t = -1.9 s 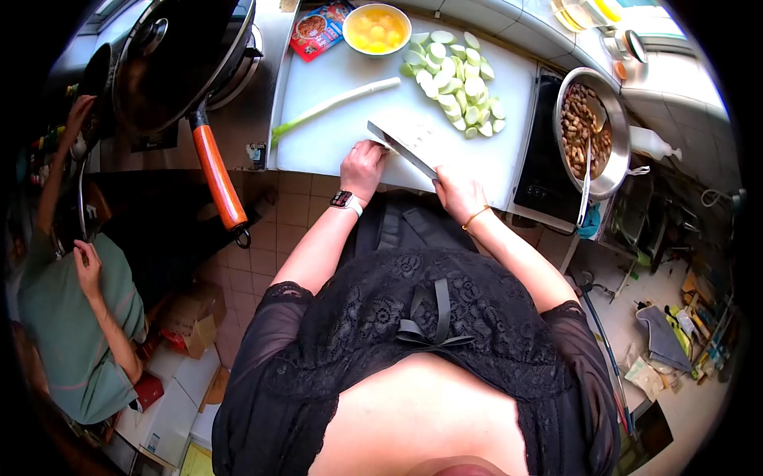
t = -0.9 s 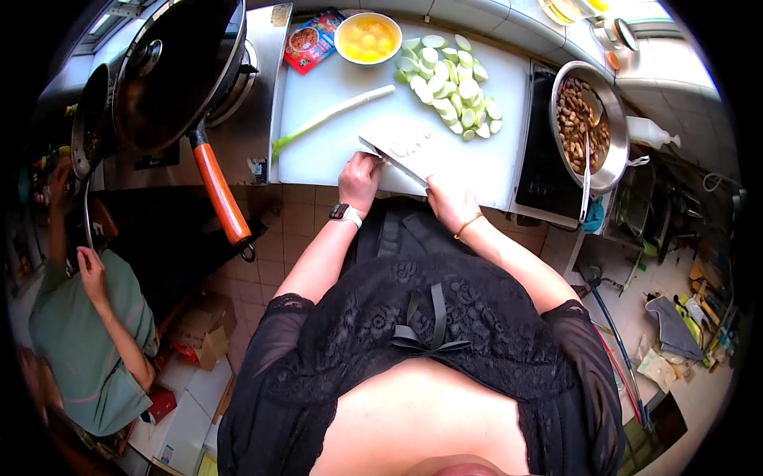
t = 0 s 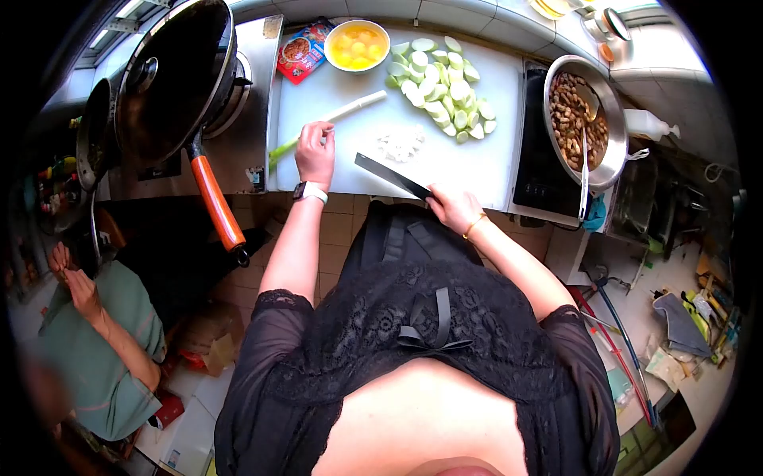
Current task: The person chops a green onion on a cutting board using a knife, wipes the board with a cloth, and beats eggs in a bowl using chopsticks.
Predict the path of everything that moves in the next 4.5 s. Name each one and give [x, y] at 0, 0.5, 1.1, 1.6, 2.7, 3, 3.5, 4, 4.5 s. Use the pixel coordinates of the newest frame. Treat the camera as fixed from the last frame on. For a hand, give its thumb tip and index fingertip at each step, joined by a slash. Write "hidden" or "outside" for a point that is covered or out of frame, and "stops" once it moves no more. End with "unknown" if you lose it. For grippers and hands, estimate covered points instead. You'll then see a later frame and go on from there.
cleaver with wooden handle: [398, 180] [417, 147] [421, 167] [420, 153] [413, 175] [423, 173] [388, 161] [443, 153] [462, 167]
green onion stalk: [327, 119] [327, 119] [327, 119] [327, 119] [318, 188] [332, 219] [319, 226] [343, 184] [343, 182]
left hand: [334, 135]/[333, 129] [319, 140]/[318, 132] [353, 140]/[353, 137] [360, 154]/[365, 135] [320, 193]/[317, 182] [334, 223]/[333, 212] [324, 229]/[324, 216] [356, 187]/[360, 176] [353, 185]/[357, 173]
right hand: [434, 199]/[436, 192] [446, 172]/[450, 169] [454, 192]/[455, 185] [454, 180]/[456, 173] [451, 194]/[452, 186] [457, 193]/[457, 184] [424, 182]/[423, 172] [465, 187]/[470, 178] [481, 202]/[487, 194]

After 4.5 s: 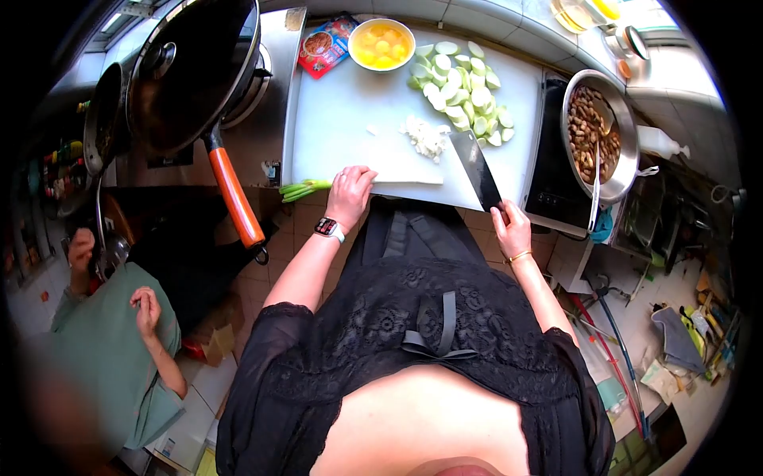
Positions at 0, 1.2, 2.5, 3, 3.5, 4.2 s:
cleaver with wooden handle: [479, 174] [526, 102] [522, 130] stops
green onion stalk: [361, 181] [319, 116] stops
left hand: [371, 185]/[375, 173] [362, 138]/[361, 120] [412, 187]/[415, 172] [514, 266]/[529, 255] [595, 255]/[605, 250] [620, 271]/[625, 262]
right hand: [496, 210]/[502, 202] [520, 145]/[527, 123] [540, 279]/[541, 277] [612, 313]/[616, 309] [658, 329]/[661, 328] unknown

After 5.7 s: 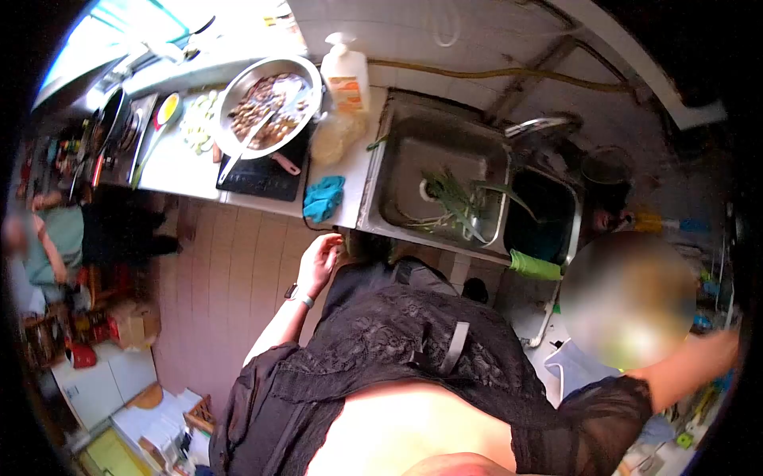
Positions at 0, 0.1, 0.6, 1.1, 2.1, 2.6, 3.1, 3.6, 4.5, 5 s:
pair of dark chopsticks: hidden hidden [390, 247] [196, 259] [119, 272] [74, 219] [113, 231] [89, 234] [82, 258] [83, 272]

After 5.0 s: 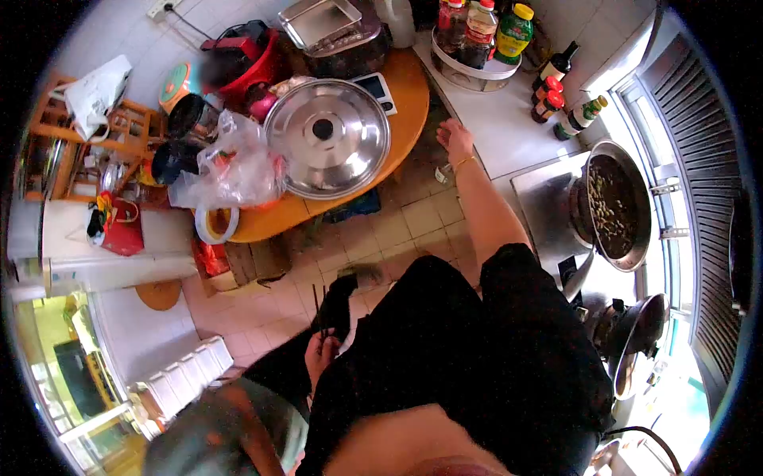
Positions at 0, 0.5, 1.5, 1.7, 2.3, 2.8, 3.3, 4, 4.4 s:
pair of dark chopsticks: [321, 317] [314, 238] [334, 155] [353, 152] [456, 293] [496, 413] [534, 437] [550, 452] [558, 450]
clear salt container: hidden hidden [447, 118] [429, 163] [458, 319] [494, 429] [524, 449] [541, 462] [550, 458]
left hand: [329, 337]/[332, 330] [319, 256]/[324, 252] [339, 171]/[340, 171] [354, 174]/[358, 172] [437, 318]/[446, 305] [487, 425]/[489, 417] [517, 447]/[521, 434] [534, 464]/[539, 452] [544, 463]/[547, 451]
right hand: [450, 122]/[448, 119] [465, 80]/[461, 81] [449, 131]/[446, 133] [434, 178]/[431, 181] [450, 338]/[452, 333] [486, 455]/[484, 450] [523, 463]/[524, 462] [543, 469]/[543, 466] [550, 463]/[551, 460]

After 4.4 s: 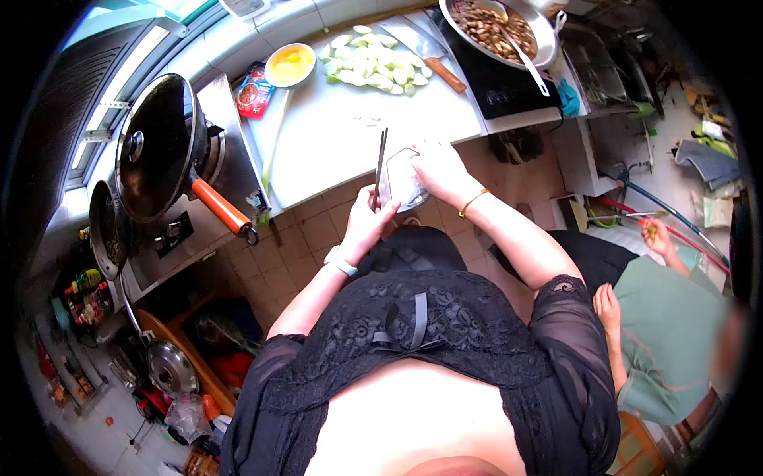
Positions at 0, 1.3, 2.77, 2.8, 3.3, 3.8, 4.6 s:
pair of dark chopsticks: [380, 170] [317, 124] [305, 137] [305, 136] [301, 137] [321, 135] [343, 125]
clear salt container: [403, 180] [345, 112] [333, 119] [333, 119] [328, 120] [351, 123] [373, 119]
small clear spoon: hidden [357, 110] [261, 20] [259, 20] [284, 30] [359, 114] [371, 95]
left hand: [399, 203]/[386, 189] [346, 132]/[337, 135] [331, 143]/[325, 146] [330, 143]/[325, 146] [328, 141]/[322, 145] [350, 146]/[337, 146] [372, 141]/[356, 138]
right hand: [422, 172]/[421, 166] [364, 94]/[363, 90] [284, 11]/[283, 10] [282, 10]/[281, 9] [303, 25]/[304, 24] [372, 99]/[372, 95] [388, 88]/[386, 86]

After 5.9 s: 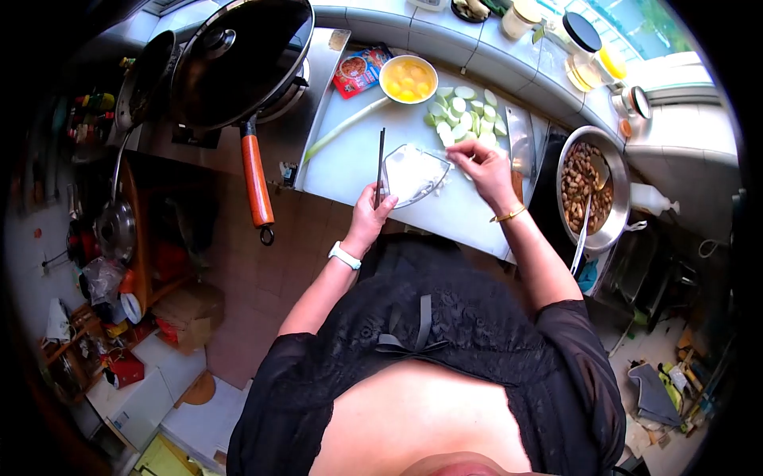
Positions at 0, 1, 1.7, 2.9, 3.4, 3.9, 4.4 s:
pair of dark chopsticks: [379, 169] [315, 230] [170, 276] [107, 195] [112, 161] [106, 185] [101, 196]
clear salt container: [412, 174] [338, 232] [168, 274] [110, 189] [114, 151] [118, 147] [118, 140]
small clear spoon: [436, 163] [327, 236] hidden hidden hidden hidden hidden
left hand: [397, 198]/[390, 187] [324, 253]/[328, 239] [179, 286]/[184, 285] [109, 201]/[114, 201] [111, 162]/[119, 162] [106, 192]/[110, 188] [101, 204]/[104, 199]
right hand: [454, 154]/[451, 150] [348, 240]/[340, 235] [181, 295]/[155, 268] [112, 185]/[115, 188] [119, 141]/[116, 152] [123, 137]/[122, 147] [120, 134]/[119, 140]

